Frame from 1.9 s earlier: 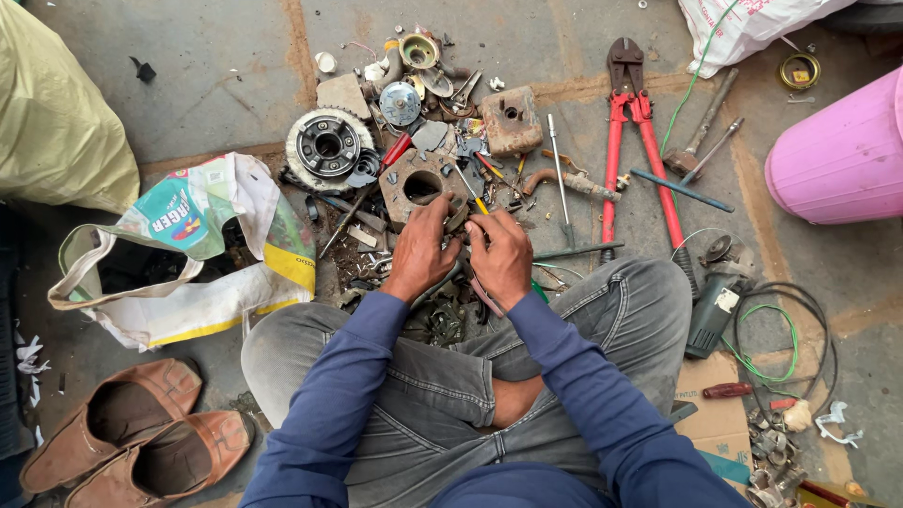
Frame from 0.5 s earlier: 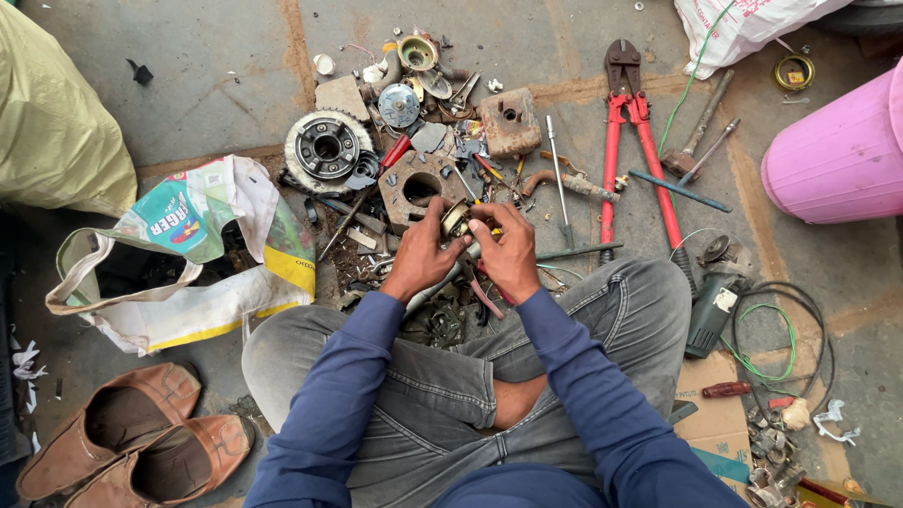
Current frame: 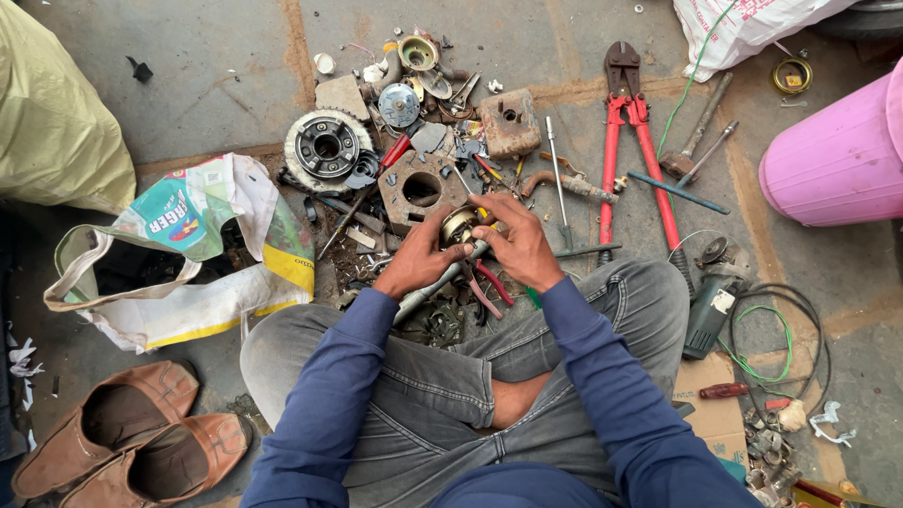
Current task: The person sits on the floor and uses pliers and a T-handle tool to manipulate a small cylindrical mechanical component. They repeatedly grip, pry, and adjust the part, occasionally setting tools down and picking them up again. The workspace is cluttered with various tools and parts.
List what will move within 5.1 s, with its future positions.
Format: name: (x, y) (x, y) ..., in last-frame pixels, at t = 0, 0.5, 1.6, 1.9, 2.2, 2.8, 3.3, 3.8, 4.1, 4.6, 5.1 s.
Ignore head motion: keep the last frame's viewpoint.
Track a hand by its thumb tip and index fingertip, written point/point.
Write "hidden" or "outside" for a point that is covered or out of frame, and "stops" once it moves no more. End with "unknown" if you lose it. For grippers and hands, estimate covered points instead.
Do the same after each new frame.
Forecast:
round brass mechanical component: (459, 229) (457, 241) (443, 216) (442, 209) (448, 217) (455, 220) (451, 220) (456, 224) (457, 243) (452, 270) (453, 269)
red-handled pliers: (480, 278) (480, 278) (475, 263) (502, 288) (490, 296) (494, 287) (493, 264) (499, 290) (504, 300) (520, 308) (528, 282)
left hand: (473, 249)/(459, 211) (465, 263)/(458, 221) (439, 223)/(438, 210) (444, 220)/(439, 214) (448, 228)/(441, 221) (454, 230)/(453, 213) (440, 233)/(442, 217) (458, 238)/(456, 220) (448, 224)/(467, 216) (460, 261)/(467, 248) (458, 252)/(462, 243)
right hand: (474, 233)/(471, 198) (468, 238)/(466, 215) (479, 282)/(486, 270) (495, 304)/(489, 297) (492, 314)/(474, 294) (497, 300)/(479, 288) (504, 288)/(505, 265) (502, 309)/(486, 302) (514, 322)/(491, 317) (530, 334)/(506, 329) (549, 301)/(531, 280)

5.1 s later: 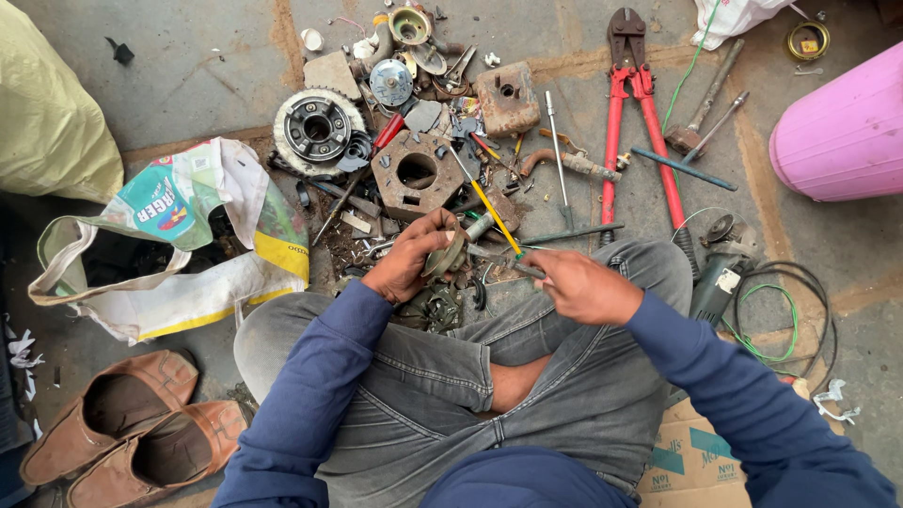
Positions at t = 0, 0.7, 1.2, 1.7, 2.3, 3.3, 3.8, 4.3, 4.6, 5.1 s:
round brass mechanical component: (446, 254) (445, 255) (444, 257) (447, 253) (444, 254) (447, 257) (445, 247) (441, 248) (442, 252) (423, 228)
red-handled pliers: (522, 267) (523, 282) (522, 276) (524, 252) (523, 276) (522, 272) (524, 237) (522, 263) (522, 271) (527, 236)
left hand: (451, 236)/(455, 226) (450, 244)/(468, 232) (454, 246)/(465, 240) (453, 239)/(462, 229) (449, 241)/(461, 230) (455, 250)/(464, 240) (446, 229)/(457, 220) (443, 235)/(454, 224) (445, 241)/(457, 229) (422, 210)/(430, 202)
right hand: (544, 285)/(526, 264) (536, 309)/(520, 299) (535, 298)/(524, 281) (558, 260)/(541, 221) (542, 306)/(517, 282) (545, 297)/(527, 270) (559, 236)/(530, 197) (542, 293)/(517, 255) (540, 300)/(515, 271) (563, 250)/(541, 215)

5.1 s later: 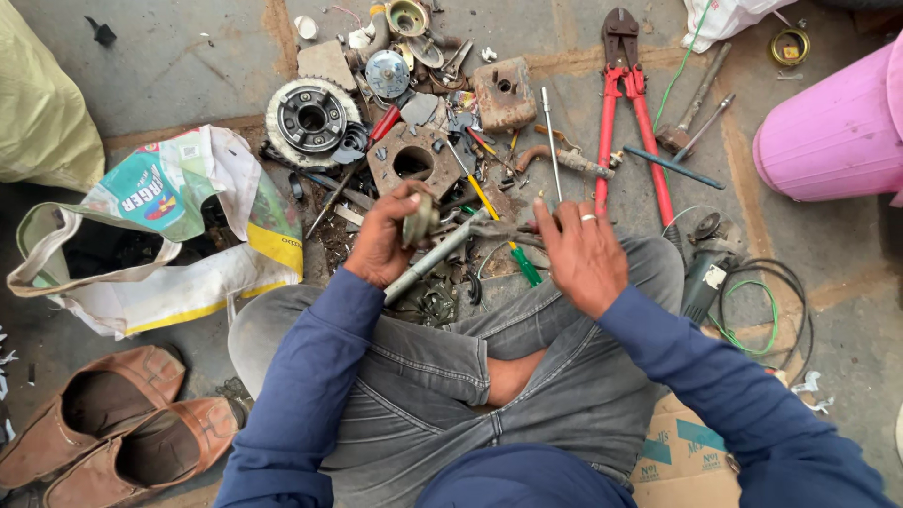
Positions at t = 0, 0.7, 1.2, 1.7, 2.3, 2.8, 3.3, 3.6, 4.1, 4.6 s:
red-handled pliers: (525, 230) (484, 267) (484, 267) (484, 267) (484, 267) (479, 246) (508, 223) (502, 225) (500, 255) (505, 255)
left hand: (420, 203)/(428, 195) (436, 215)/(445, 204) (444, 216)/(447, 208) (443, 215)/(446, 207) (435, 206)/(440, 198) (418, 201)/(428, 189) (410, 197)/(426, 190) (413, 200)/(429, 190) (417, 206)/(434, 199) (428, 214)/(444, 207)
right hand: (559, 245)/(539, 210) (471, 228)/(470, 218) (463, 221)/(464, 217) (461, 221)/(462, 215) (469, 216)/(472, 210) (480, 268)/(498, 232) (487, 223)/(494, 216) (493, 240)/(475, 215) (516, 286)/(491, 267) (524, 287)/(503, 273)

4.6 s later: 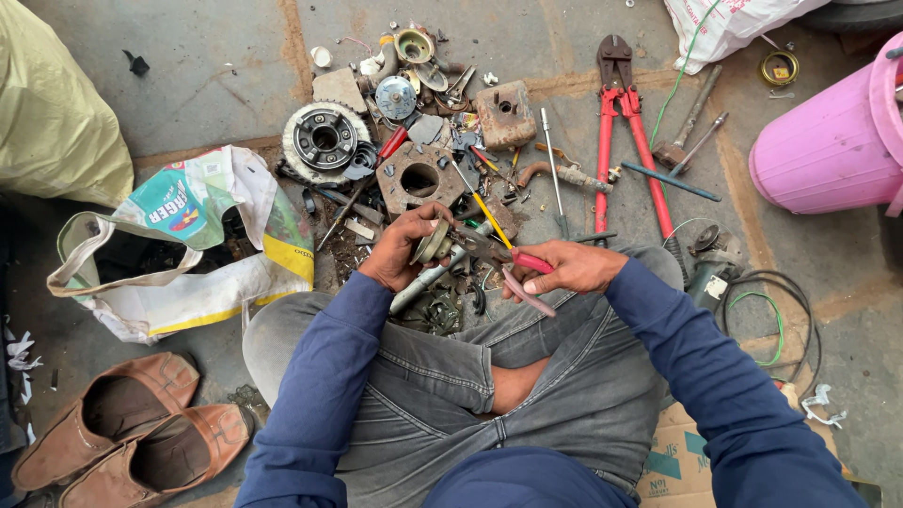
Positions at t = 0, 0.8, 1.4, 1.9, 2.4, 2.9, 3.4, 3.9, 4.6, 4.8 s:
red-handled pliers: (506, 262) (509, 251) (513, 257) (508, 256) (509, 252) (510, 266) (510, 241) (511, 260) (508, 247) (508, 261)
right hand: (525, 295)/(505, 282) (527, 277)/(517, 251) (532, 292)/(525, 275) (530, 280)/(518, 256) (528, 267)/(512, 232) (534, 301)/(515, 289) (536, 253)/(518, 220) (534, 287)/(500, 245) (537, 261)/(507, 223) (529, 289)/(497, 243)

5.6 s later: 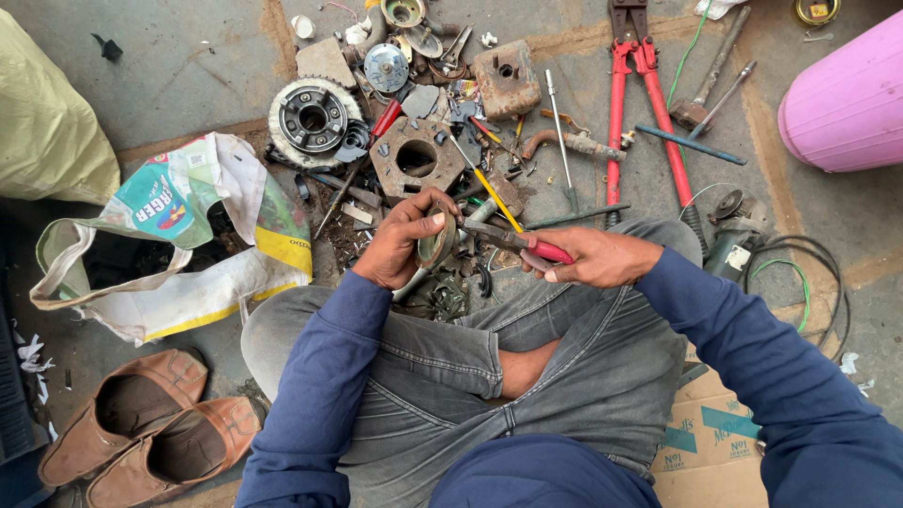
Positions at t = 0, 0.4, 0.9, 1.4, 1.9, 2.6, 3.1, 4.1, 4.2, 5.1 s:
round brass mechanical component: (437, 240) (439, 240) (434, 232) (431, 230) (425, 224) (441, 237) (447, 243) stops
red-handled pliers: (521, 244) (521, 245) (514, 229) (509, 222) (513, 245) (496, 265) stops
left hand: (445, 219)/(451, 211) (447, 221)/(454, 214) (439, 212)/(445, 207) (433, 207)/(443, 203) (425, 203)/(432, 195) (449, 222)/(453, 213) (457, 229)/(460, 223) (454, 223)/(457, 220) (454, 223)/(457, 218) (454, 226)/(460, 210)
right hand: (548, 284)/(520, 260) (548, 280)/(518, 252) (554, 243)/(512, 205) (541, 234)/(512, 194) (542, 263)/(503, 227) (481, 240)/(478, 223) (478, 234)/(475, 227) stops

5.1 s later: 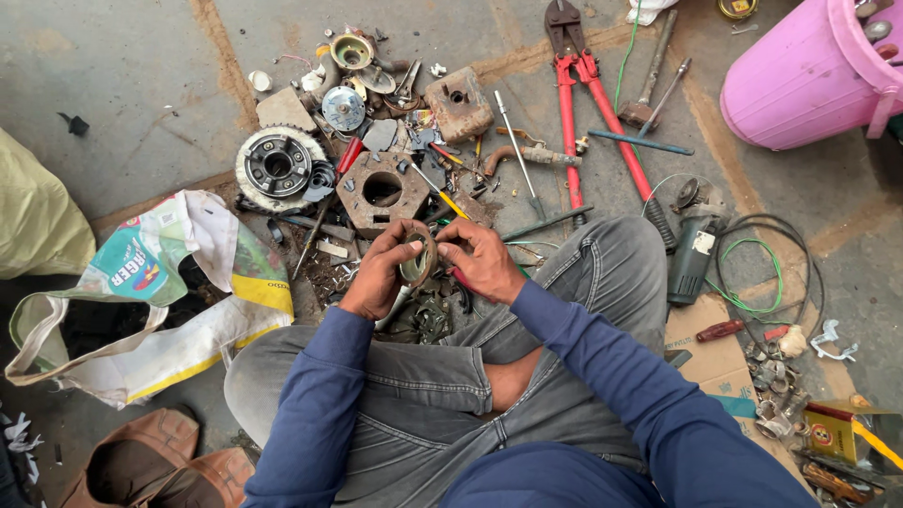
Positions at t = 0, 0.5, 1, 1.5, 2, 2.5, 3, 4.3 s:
round brass mechanical component: (418, 257) (432, 249) (430, 251) (432, 256) (417, 237) (416, 239) (423, 240) (422, 231)
left hand: (419, 246)/(425, 230) (453, 284)/(433, 215) (444, 277)/(427, 217) (445, 281)/(425, 224) (420, 251)/(419, 206) (382, 226)/(427, 217) (392, 226)/(433, 226) (413, 229)/(421, 225)
right hand: (441, 248)/(439, 243) (450, 236)/(442, 235) (454, 234)/(441, 238) (448, 238)/(442, 245) (453, 229)/(436, 230) (454, 245)/(448, 234) (449, 243)/(448, 232) (464, 242)/(461, 238)

